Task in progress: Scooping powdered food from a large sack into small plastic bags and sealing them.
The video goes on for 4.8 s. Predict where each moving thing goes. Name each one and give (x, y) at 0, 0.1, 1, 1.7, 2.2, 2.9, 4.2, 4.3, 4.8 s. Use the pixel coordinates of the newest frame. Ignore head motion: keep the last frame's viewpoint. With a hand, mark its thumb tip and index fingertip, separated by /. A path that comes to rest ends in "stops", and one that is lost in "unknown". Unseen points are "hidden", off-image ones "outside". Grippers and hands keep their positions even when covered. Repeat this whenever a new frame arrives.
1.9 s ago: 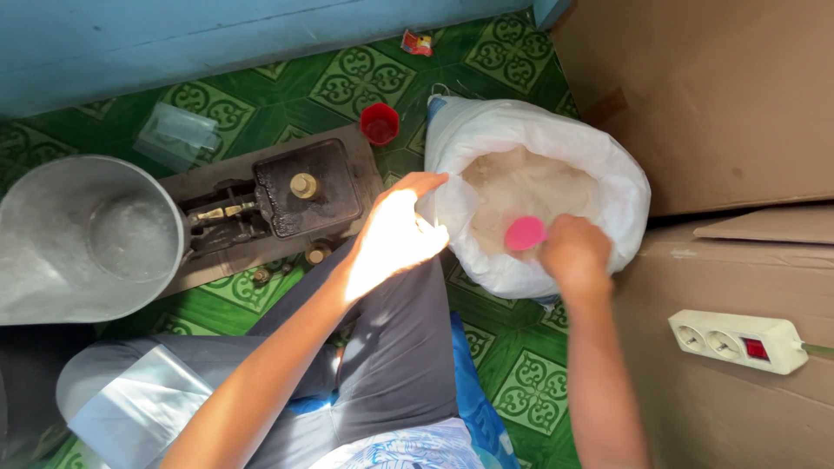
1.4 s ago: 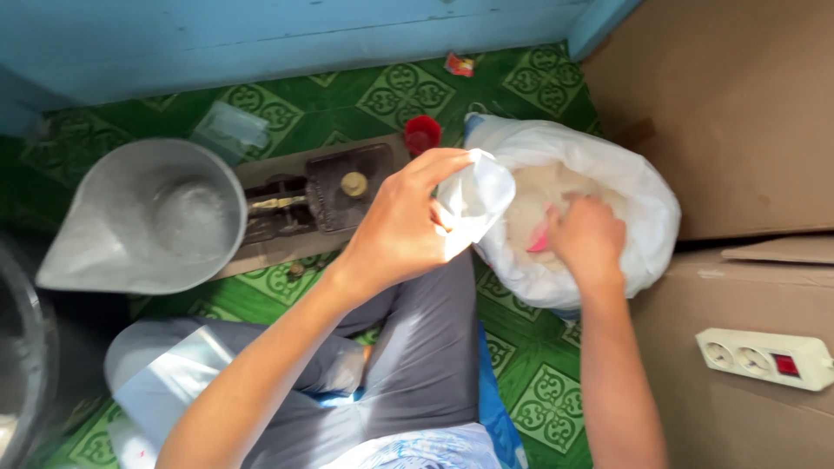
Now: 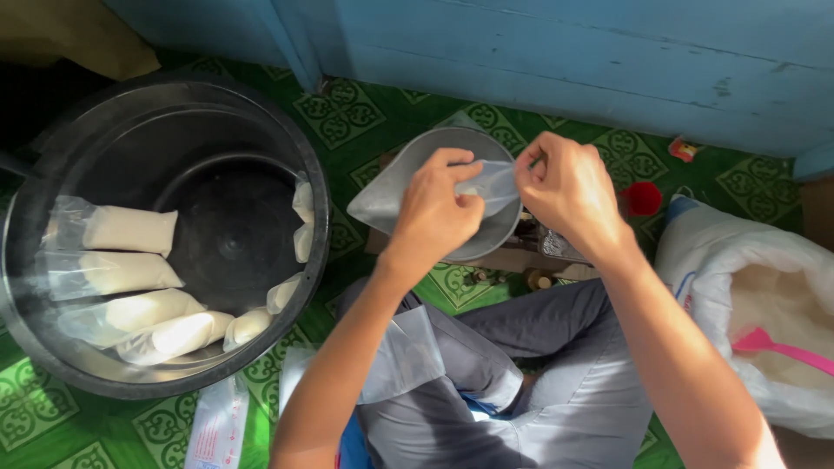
small clear plastic bag with powder: (490, 186) (495, 190) (507, 203) (519, 204) (516, 200) (514, 202) (517, 203) (516, 203) (499, 188)
left hand: (463, 198)/(480, 167) (467, 201)/(484, 171) (495, 234)/(502, 213) (525, 239)/(506, 220) (512, 240)/(510, 208) (523, 237)/(519, 192) (503, 198)/(507, 189) (500, 195)/(504, 185) (515, 251)/(517, 243)
right hand: (531, 170)/(530, 175) (531, 179)/(527, 183) (518, 210)/(525, 186) (543, 184)/(545, 180) (538, 185)/(539, 176) (522, 181)/(520, 178) (528, 178)/(529, 178) (522, 180)/(530, 178) (581, 227)/(577, 219)

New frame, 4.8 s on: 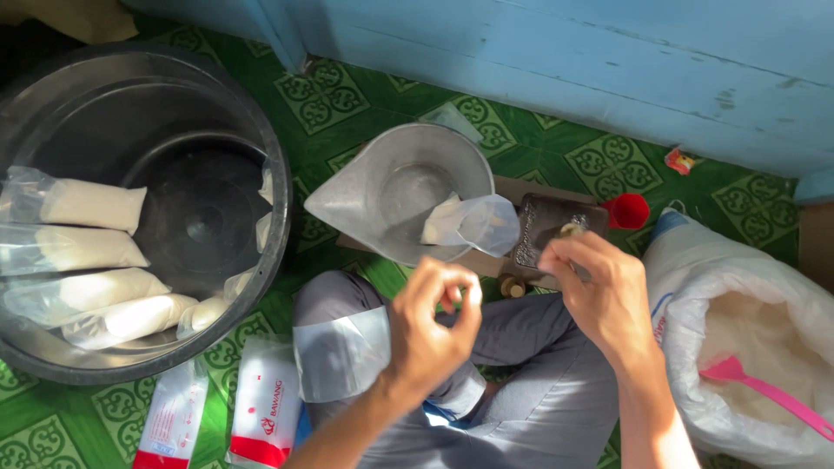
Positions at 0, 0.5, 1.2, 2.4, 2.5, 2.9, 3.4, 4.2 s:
pink plastic spoon: (749, 380) (749, 380) (766, 393) (758, 332) (768, 347) (810, 390) (741, 393) (727, 371)
left hand: (472, 293)/(473, 287) outside/(530, 413) outside/(529, 417) outside/(526, 413) stops
right hand: (551, 267)/(547, 258) (683, 360)/(685, 373) (788, 432)/(783, 416) (809, 378)/(778, 349) (824, 404)/(791, 370) outside (760, 446)/(763, 418) (750, 418)/(746, 390)

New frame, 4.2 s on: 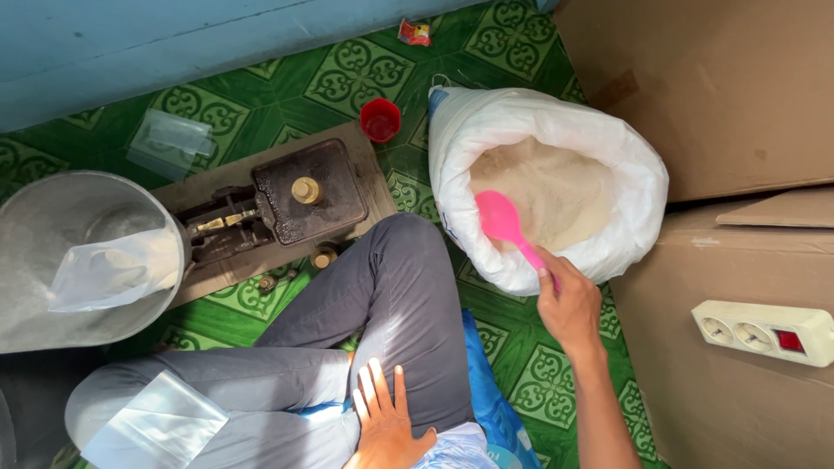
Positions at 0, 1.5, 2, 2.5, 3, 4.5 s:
pink plastic spoon: (516, 238) (559, 243) (562, 231) (546, 233) (525, 188) (554, 211)
right hand: (546, 273)/(535, 247) (581, 261)/(586, 249) (578, 259)/(586, 241) (568, 259)/(572, 241) (550, 202)/(551, 191) (578, 248)/(579, 226)

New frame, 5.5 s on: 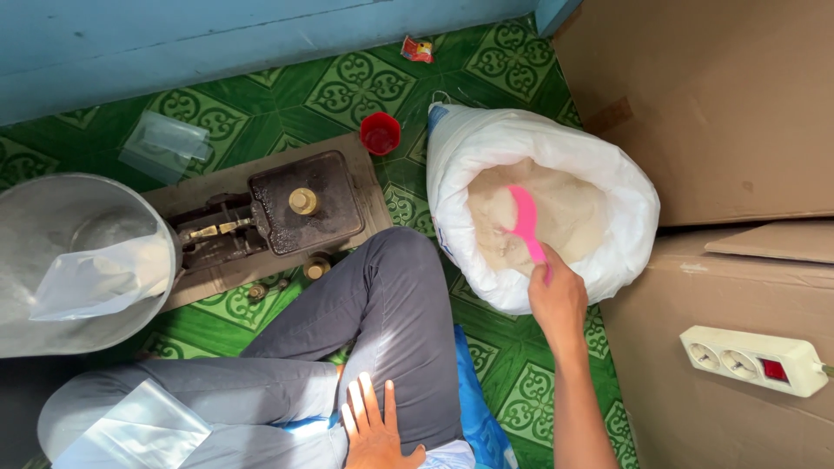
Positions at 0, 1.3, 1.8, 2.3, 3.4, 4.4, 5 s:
pink plastic spoon: (526, 233) (536, 246) (549, 234) (446, 256) (116, 325) (65, 318) (65, 314)
right hand: (544, 270)/(541, 245) (547, 283)/(555, 266) (689, 269)/(696, 248) (568, 271)/(579, 238) (146, 360)/(163, 310) (83, 347)/(113, 304) (84, 339)/(105, 295)

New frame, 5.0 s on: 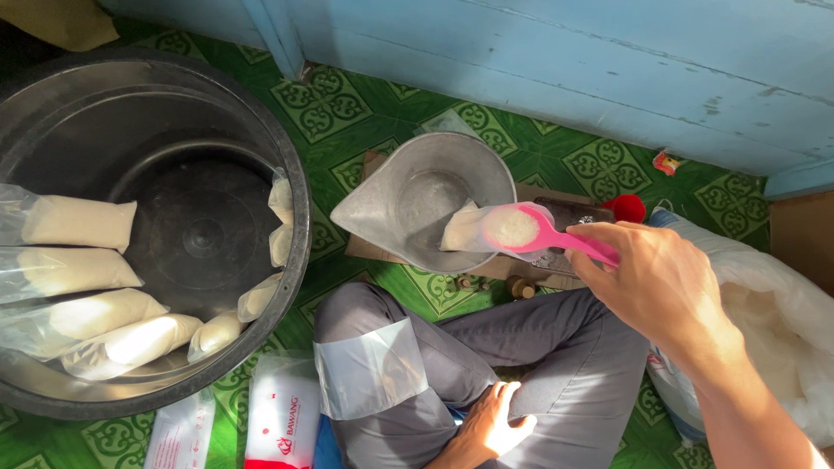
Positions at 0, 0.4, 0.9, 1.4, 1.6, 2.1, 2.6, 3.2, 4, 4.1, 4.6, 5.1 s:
pink plastic spoon: (547, 236) (541, 232) (526, 234) (517, 238) (520, 236) (572, 241) (733, 275) (791, 358) (750, 348) (754, 357) (749, 360) (746, 355)
right hand: (582, 260)/(579, 237) (572, 254)/(571, 232) (548, 256)/(548, 242) (544, 258)/(552, 257) (548, 255)/(553, 250) (600, 269)/(603, 240) (764, 318)/(785, 289) (798, 397)/(802, 383) (759, 381)/(757, 366) (765, 390)/(761, 373) (752, 389)/(754, 376) (751, 386)/(749, 369)

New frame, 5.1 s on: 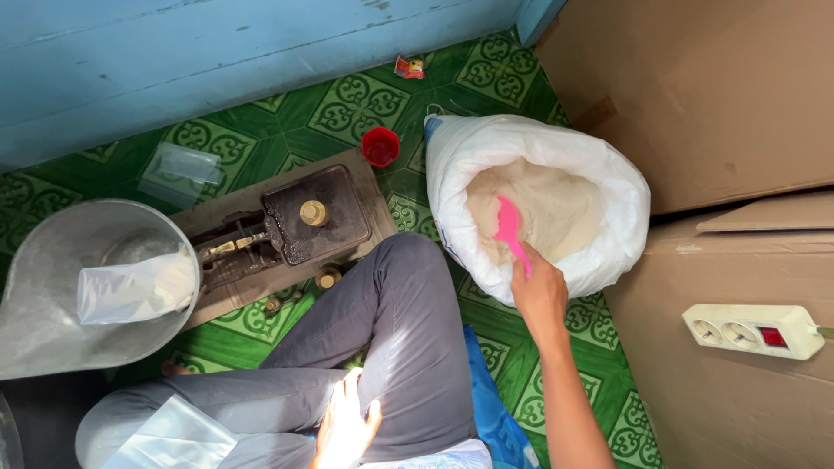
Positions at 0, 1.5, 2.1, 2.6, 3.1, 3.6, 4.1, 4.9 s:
pink plastic spoon: (511, 236) (530, 239) (498, 234) (270, 278) (233, 290) (217, 303) (169, 329) (97, 339)
left hand: (376, 407)/(357, 371) (385, 413)/(353, 385) (388, 404)/(355, 382) (369, 392)/(355, 385) (375, 401)/(360, 386) (97, 421)/(74, 403) (108, 355)/(105, 331) (101, 366)/(79, 355)
right hand: (520, 266)/(523, 245) (541, 273)/(548, 261) (529, 264)/(539, 242) (314, 305)/(307, 269) (263, 309)/(262, 268) (246, 323)/(243, 283) (194, 351)/(205, 316) (117, 356)/(129, 315)

